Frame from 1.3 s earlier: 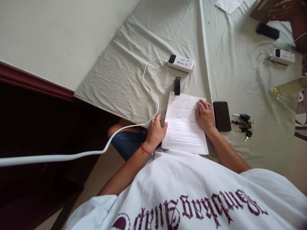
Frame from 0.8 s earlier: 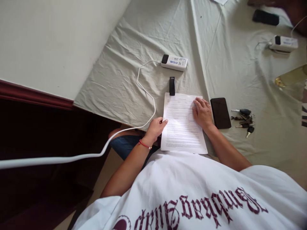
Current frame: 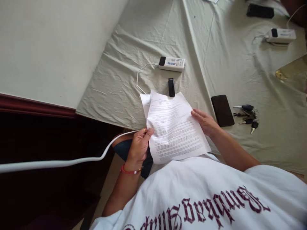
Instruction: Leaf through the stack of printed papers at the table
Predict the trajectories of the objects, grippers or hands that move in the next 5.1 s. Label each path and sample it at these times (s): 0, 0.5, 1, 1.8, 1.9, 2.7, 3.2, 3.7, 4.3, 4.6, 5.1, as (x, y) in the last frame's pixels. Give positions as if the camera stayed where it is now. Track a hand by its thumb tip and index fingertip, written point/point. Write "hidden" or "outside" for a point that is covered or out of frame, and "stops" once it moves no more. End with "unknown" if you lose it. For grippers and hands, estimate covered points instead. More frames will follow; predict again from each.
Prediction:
stack of printed papers: (175, 127) (155, 128) (177, 110) (184, 109) (184, 107) (187, 107) (189, 106) (187, 107) (189, 107) (189, 108) (188, 111)
left hand: (156, 129)/(155, 130) (133, 135)/(135, 132) (161, 114)/(159, 119) (159, 115)/(159, 114) (159, 115)/(158, 113) (163, 118)/(162, 118) (163, 117)/(163, 117) (164, 118)/(163, 119) (167, 119)/(163, 121) stops
right hand: (191, 111)/(187, 110) (177, 121)/(173, 115) (189, 101)/(187, 98) (195, 100)/(192, 99) (195, 100)/(194, 97) (200, 97)/(200, 97) (204, 96)/(202, 96) (201, 98)/(201, 100) (205, 96)/(203, 98) (203, 98)/(203, 98) (201, 100)/(199, 98)

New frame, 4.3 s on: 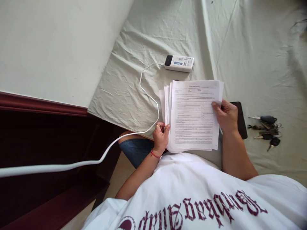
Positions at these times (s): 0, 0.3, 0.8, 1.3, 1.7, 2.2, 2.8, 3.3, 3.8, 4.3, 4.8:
right hand: (213, 104)/(212, 106) (211, 105)/(211, 105) (209, 107)/(206, 104) (208, 107)/(207, 108) (216, 102)/(214, 98) (213, 104)/(211, 103) (211, 105)/(209, 105) (213, 103)/(211, 103) (216, 102)/(215, 101) (214, 102)/(213, 103) (214, 102)/(213, 103)

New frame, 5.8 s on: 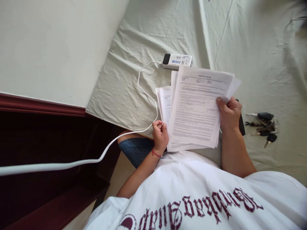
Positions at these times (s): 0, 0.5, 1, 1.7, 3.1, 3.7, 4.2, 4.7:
stack of printed papers: (197, 109) (195, 113) (192, 115) (189, 117) (187, 116) (187, 117) (184, 119) (183, 123)
left hand: (165, 124)/(162, 123) (165, 124)/(162, 123) (166, 123)/(162, 123) (168, 124)/(162, 121) (164, 123)/(165, 120) (167, 124)/(167, 124) (163, 124)/(164, 125) (167, 132)/(168, 128)
right hand: (219, 98)/(217, 96) (215, 100)/(213, 98) (210, 102)/(208, 101) (207, 104)/(204, 105) (208, 102)/(209, 103) (206, 103)/(208, 98) (202, 104)/(201, 97) (196, 123)/(193, 123)

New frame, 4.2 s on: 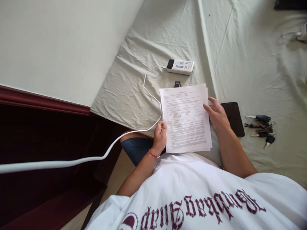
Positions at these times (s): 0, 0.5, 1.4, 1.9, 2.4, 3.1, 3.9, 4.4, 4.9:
stack of printed papers: (186, 119) (185, 123) (209, 85) (206, 142) (202, 110) (186, 125) (187, 132) (190, 131) (189, 131)
left hand: (165, 123)/(166, 125) (169, 131)/(170, 128) (177, 117)/(178, 111) (179, 132)/(182, 126) unknown
right hand: (203, 105)/(202, 99) (197, 123)/(195, 123) (207, 112)/(208, 101) (218, 141)/(202, 125) (211, 122)/(205, 115) (196, 119)/(194, 123) (197, 128)/(195, 132) (203, 112)/(201, 115) (203, 113)/(199, 113)

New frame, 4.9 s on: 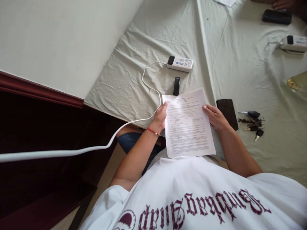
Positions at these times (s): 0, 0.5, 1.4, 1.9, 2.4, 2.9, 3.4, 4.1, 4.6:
stack of printed papers: (188, 124) (192, 126) (190, 122) (190, 125) (192, 124) (193, 123) (192, 126) (179, 125) (179, 124)
black stapler: (177, 86) (177, 86) (177, 86) (176, 90) (175, 93) (175, 94) (177, 89) (179, 84) (182, 78)
left hand: (168, 101)/(171, 104) (171, 102)/(170, 104) (174, 108)/(175, 112) (173, 109)/(173, 113) (171, 109)/(173, 114) (179, 114)/(178, 118) (181, 119)/(180, 122) (166, 121)/(164, 124) (166, 120)/(165, 122)
right hand: (202, 106)/(198, 107) (202, 106)/(202, 108) (208, 89)/(207, 83) (163, 75)/(165, 68) (164, 75)/(164, 76) (164, 75)/(165, 76) (166, 71)/(166, 74) (174, 86)/(174, 77) (173, 88)/(175, 77)

